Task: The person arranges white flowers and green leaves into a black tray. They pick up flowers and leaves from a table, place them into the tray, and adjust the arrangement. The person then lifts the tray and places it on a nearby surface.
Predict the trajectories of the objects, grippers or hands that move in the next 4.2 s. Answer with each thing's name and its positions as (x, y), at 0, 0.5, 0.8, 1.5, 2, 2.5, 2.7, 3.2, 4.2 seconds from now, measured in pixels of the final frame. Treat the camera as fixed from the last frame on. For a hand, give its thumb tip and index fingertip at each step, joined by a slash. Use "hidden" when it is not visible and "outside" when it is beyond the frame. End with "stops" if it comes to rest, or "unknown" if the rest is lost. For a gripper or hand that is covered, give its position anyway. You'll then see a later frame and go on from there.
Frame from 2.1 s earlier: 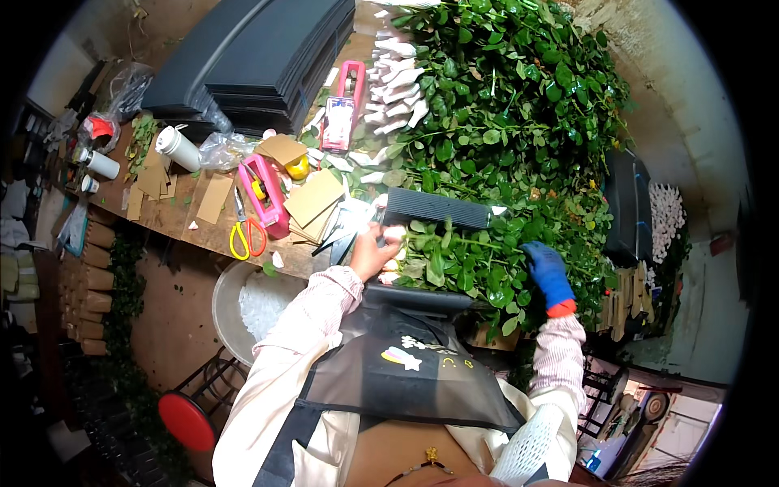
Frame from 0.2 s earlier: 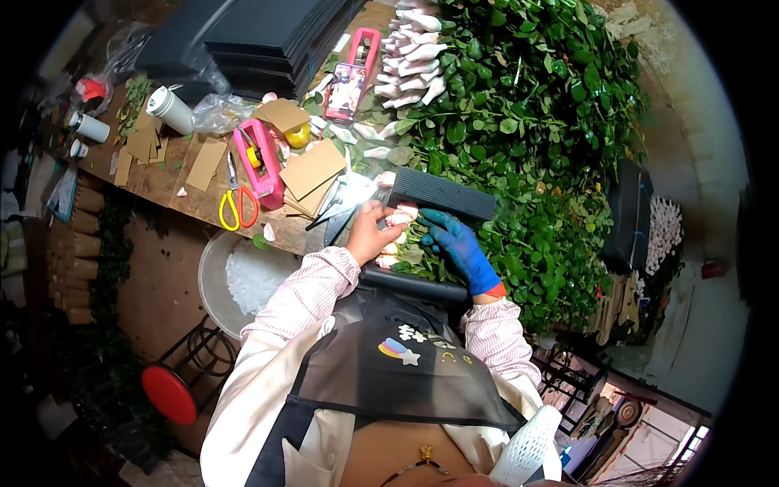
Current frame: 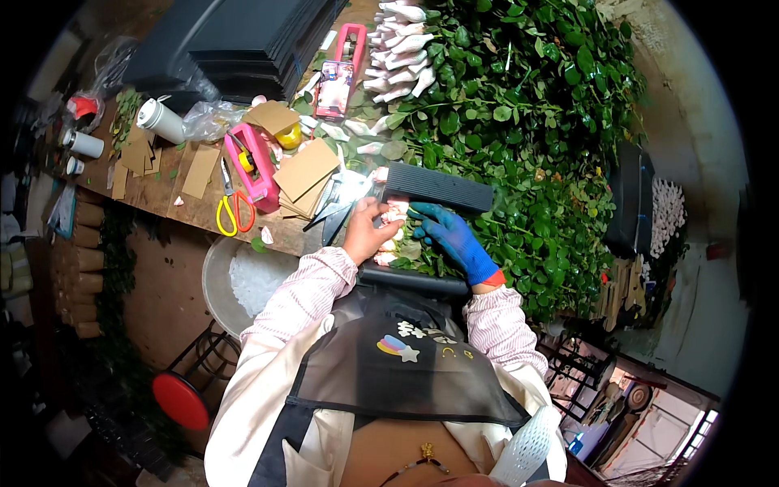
black corrugated wrapping sheet: (427, 225) (427, 225) (427, 225) (429, 263) (420, 227) (421, 226) (419, 220) (436, 211) (426, 231)
brown cardboard piece: (306, 169) (306, 169) (306, 169) (306, 169) (306, 169) (306, 169) (306, 169) (304, 171) (412, 242)
left hand: (400, 225)/(388, 212) (397, 225)/(385, 211) (398, 223)/(387, 210) (394, 224)/(383, 212) (366, 209)/(357, 211) (405, 249)/(425, 212) (404, 250)/(423, 215) (425, 244)/(434, 211) (330, 108)/(314, 77)
right hand: (425, 223)/(415, 208) (411, 226)/(407, 206) (429, 232)/(424, 226) (490, 310)/(485, 307) (424, 245)/(437, 223) (409, 259)/(416, 248) (382, 252)/(385, 238) (315, 189)/(312, 183) (425, 237)/(433, 246)

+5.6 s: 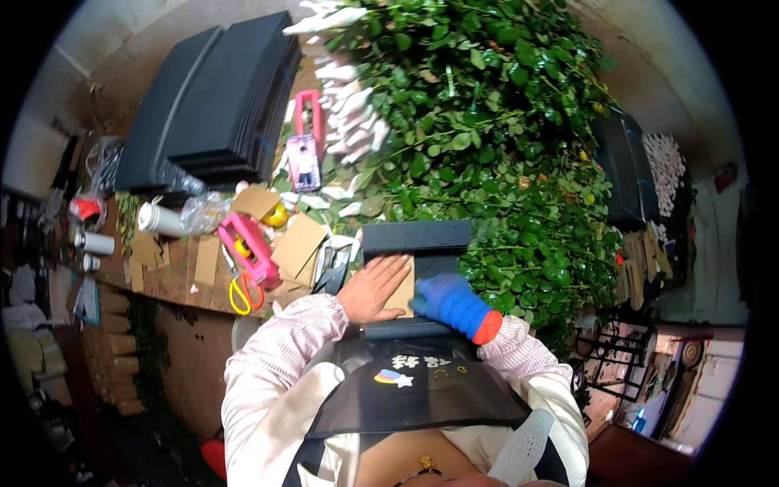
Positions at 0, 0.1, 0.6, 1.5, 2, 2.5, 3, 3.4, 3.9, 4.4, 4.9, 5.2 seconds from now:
leafy rose with white net sleeve: hidden hidden hidden (446, 197) (452, 179) (482, 216) (488, 300) (480, 309) (480, 309) (480, 309) hidden hidden
leafy rose with white net sleeve: hidden hidden hidden hidden hidden hidden hidden hidden (451, 203) (489, 197) (485, 292) (481, 296)
left hand: (401, 311)/(407, 265) (400, 311)/(406, 266) (395, 302)/(405, 277) (403, 312)/(404, 291) (394, 307)/(397, 295) (395, 318)/(396, 284) (393, 319)/(394, 303) (393, 321)/(393, 307) (396, 322)/(396, 308) (399, 321)/(400, 298) (394, 321)/(398, 283) (397, 319)/(402, 288)
right hand: (410, 302)/(424, 294) (407, 307)/(418, 300) (475, 203)/(473, 192) (500, 219)/(497, 205) (484, 197)/(474, 177) (529, 228)/(520, 207) (539, 290)/(537, 281) (472, 227)/(464, 215) (489, 207)/(481, 192) (562, 212)/(548, 189) (541, 296)/(536, 287) (528, 303)/(523, 289)

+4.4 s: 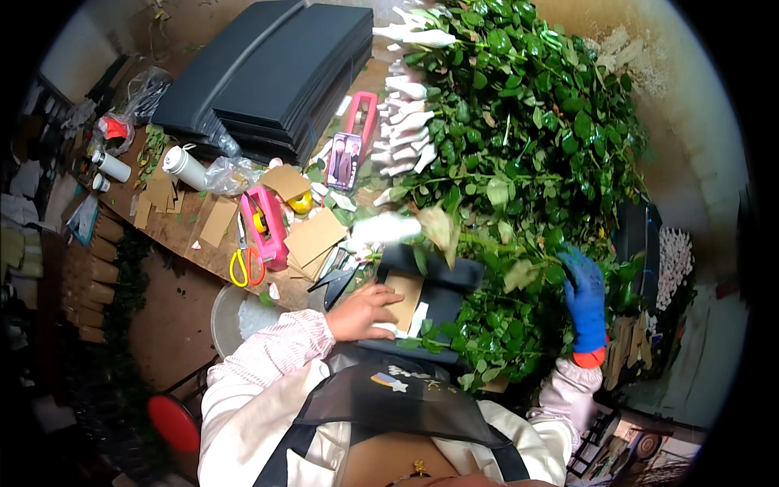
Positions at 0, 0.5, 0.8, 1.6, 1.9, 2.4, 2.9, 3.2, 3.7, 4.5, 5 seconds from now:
leafy rose with white net sleeve: (509, 248) (474, 334) (469, 336) (474, 341) stops
leafy rose with white net sleeve: hidden hidden hidden hidden hidden (484, 183) (457, 207) hidden hidden hidden hidden
bunch of net-sleeved roses: hidden hidden hidden hidden hidden (529, 91) (529, 91) (529, 91) (510, 81) (497, 178) (483, 220)
left hand: (389, 339)/(396, 317) (384, 337)/(398, 302) (387, 336)/(401, 308) (389, 338)/(403, 309) (388, 338)/(403, 310) (381, 337)/(398, 310) (382, 338)/(396, 312) (380, 337)/(395, 311) (371, 340)/(387, 311) (383, 335)/(397, 308) (385, 335)/(399, 309)
right hand: (569, 280)/(563, 256) (525, 352)/(523, 343) (510, 356)/(509, 341) (490, 253)/(487, 234) (515, 242)/(508, 217) (499, 176)/(495, 164) (502, 227)/(494, 213) (540, 143)/(558, 116) (539, 77)/(535, 59) (516, 204)/(512, 182) (502, 267)/(502, 226)

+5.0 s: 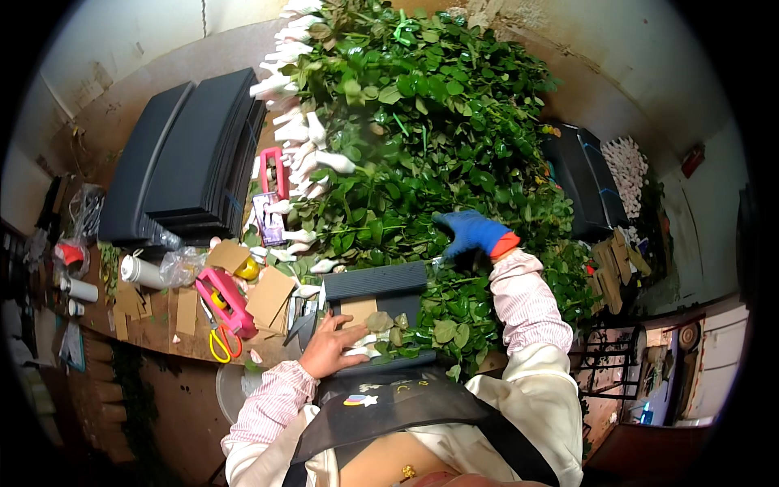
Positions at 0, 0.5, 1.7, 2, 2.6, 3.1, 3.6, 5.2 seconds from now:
bunch of net-sleeved roses: (414, 219) (406, 202) hidden hidden hidden hidden hidden hidden
leafy rose with white net sleeve: (408, 250) (417, 237) (441, 326) (441, 326) hidden hidden hidden hidden
leafy rose with white net sleeve: hidden hidden (420, 238) (433, 234) (450, 297) (442, 309) stops
leafy rose with white net sleeve: hidden hidden hidden hidden hidden (404, 237) (434, 260) (445, 301)
left hand: (364, 359)/(366, 331) (364, 347)/(368, 329) (358, 342)/(360, 320) (356, 335)/(358, 319) (355, 333)/(340, 297) (356, 333)/(354, 308) (358, 336)/(361, 313) (364, 313)/(361, 300)
right hand: (449, 254)/(435, 217) (443, 233)/(436, 220) (452, 250)/(444, 242) (473, 233)/(460, 224) (484, 298)/(471, 290) (444, 232)/(442, 211) (462, 258)/(453, 252) (522, 153)/(511, 130)

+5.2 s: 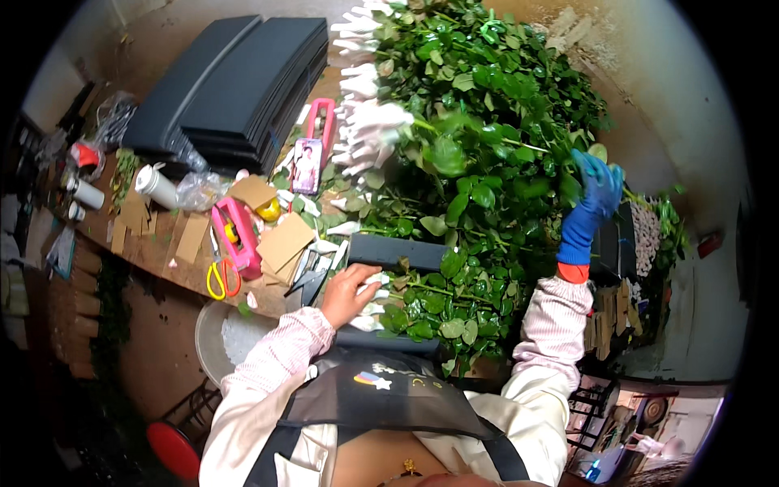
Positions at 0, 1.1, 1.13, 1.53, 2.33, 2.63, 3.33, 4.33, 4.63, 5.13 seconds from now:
leafy rose with white net sleeve: (517, 144) (474, 285) (472, 289) (454, 293) (447, 286) (453, 285) (440, 291) stops
white foam net sleeves: (387, 118) (380, 272) (380, 279) (379, 269) (372, 274) (334, 268) (346, 269) (306, 295) (336, 319) (307, 315)
left hand: (378, 283)/(378, 270) (377, 284)/(378, 269) (376, 284)/(379, 270) (374, 283)/(372, 282) (364, 273)/(356, 284) (318, 264)/(325, 272) (333, 267)/(330, 275) (306, 277)/(304, 284) (356, 309)/(344, 310) (313, 294)/(308, 301)
right hand: (571, 175)/(568, 151) (550, 297)/(550, 284) (542, 303)/(542, 291) (463, 285)/(467, 260) (405, 281)/(412, 271) (404, 283)/(412, 271) (404, 283)/(413, 274) (403, 295)/(412, 268) (390, 309)/(401, 305) (389, 313)/(397, 304)

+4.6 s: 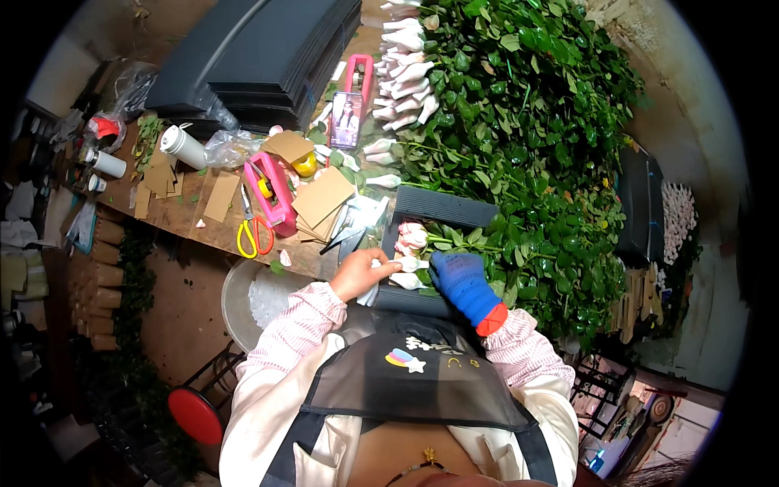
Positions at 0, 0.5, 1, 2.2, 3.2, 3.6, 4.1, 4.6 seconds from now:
white foam net sleeves: (375, 278) (345, 273) (373, 287) hidden hidden hidden hidden hidden
left hand: (396, 267)/(383, 269) (352, 251)/(347, 258) (399, 275)/(390, 281) (406, 290)/(400, 237) (414, 261)/(407, 246) (412, 263)/(402, 241) (414, 250)/(399, 233) (412, 252)/(401, 237)
right hand: (430, 269)/(441, 265) (430, 273)/(439, 263) (424, 285)/(430, 275) (428, 281)/(432, 273) (426, 265)/(429, 254) (426, 246)/(431, 238) (426, 259)/(428, 247) (427, 252)/(420, 227)

